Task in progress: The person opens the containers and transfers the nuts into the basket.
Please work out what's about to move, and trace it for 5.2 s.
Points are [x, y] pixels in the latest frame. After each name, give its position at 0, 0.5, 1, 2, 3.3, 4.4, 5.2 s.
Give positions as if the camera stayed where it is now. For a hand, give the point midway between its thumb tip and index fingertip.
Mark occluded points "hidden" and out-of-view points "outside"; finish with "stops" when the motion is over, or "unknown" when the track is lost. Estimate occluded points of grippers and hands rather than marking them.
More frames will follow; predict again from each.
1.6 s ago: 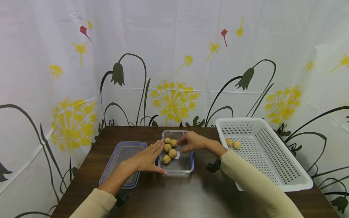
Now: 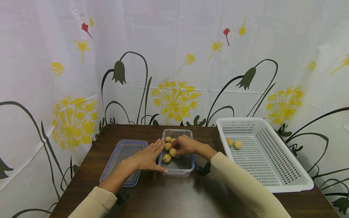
tan walnut: [173, 152] [176, 148] [182, 145] [217, 128] [245, 143] stops
right hand: [167, 151] [169, 148] [175, 144] [209, 128] [237, 143] [235, 133] [217, 123]

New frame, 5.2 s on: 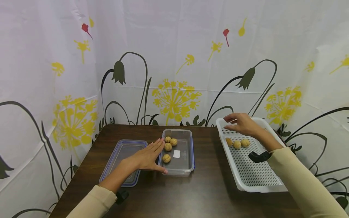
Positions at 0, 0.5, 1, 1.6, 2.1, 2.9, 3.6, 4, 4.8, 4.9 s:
tan walnut: [166, 158] [166, 158] [166, 158] [166, 158] [166, 159] [168, 159] [175, 153] [178, 152] [201, 141] [206, 139]
right hand: [217, 123] [193, 131] [175, 143] [165, 155] [162, 159] [161, 160] [167, 153] [171, 152] [194, 142] [198, 141]

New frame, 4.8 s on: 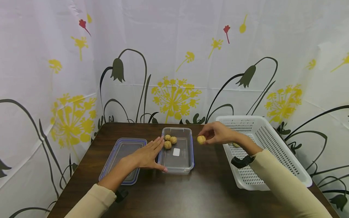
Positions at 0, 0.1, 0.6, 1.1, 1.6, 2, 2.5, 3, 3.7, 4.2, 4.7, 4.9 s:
tan walnut: [201, 140] [206, 138] [227, 135] [241, 139] [244, 148] stops
right hand: [194, 141] [198, 139] [219, 136] [233, 140] [237, 148] [237, 149] [236, 141] [226, 132] [197, 131] [181, 134] [170, 141] [167, 142]

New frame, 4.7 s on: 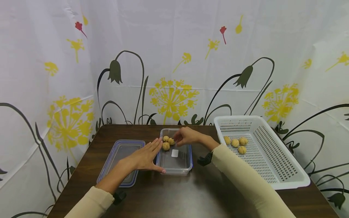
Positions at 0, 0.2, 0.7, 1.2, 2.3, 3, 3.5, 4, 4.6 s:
tan walnut: [166, 146] [166, 146] [165, 148] [165, 152] [169, 151] [180, 145] [196, 141] [211, 137] [232, 135]
right hand: [168, 142] [165, 143] [162, 148] [160, 151] [164, 152] [174, 145] [190, 142] [204, 139] [225, 136]

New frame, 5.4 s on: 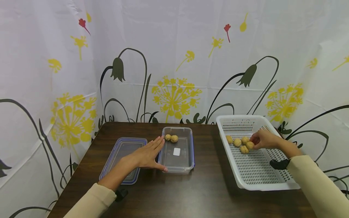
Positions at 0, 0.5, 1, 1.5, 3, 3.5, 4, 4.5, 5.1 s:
right hand: [243, 146] [242, 149] [243, 149] [243, 139] [204, 123] [182, 130] [171, 135] [169, 140] [168, 143]

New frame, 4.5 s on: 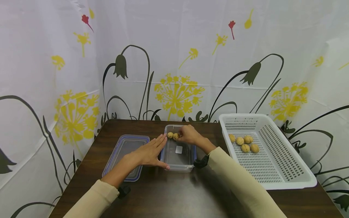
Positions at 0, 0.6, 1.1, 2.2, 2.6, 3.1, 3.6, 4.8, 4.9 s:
tan walnut: [176, 137] [175, 139] [174, 139] [177, 134] [182, 134] [192, 133] [209, 129] [248, 138] [249, 139]
right hand: [172, 138] [170, 141] [169, 140] [171, 136] [176, 134] [185, 133] [203, 129] [239, 137] [240, 139]

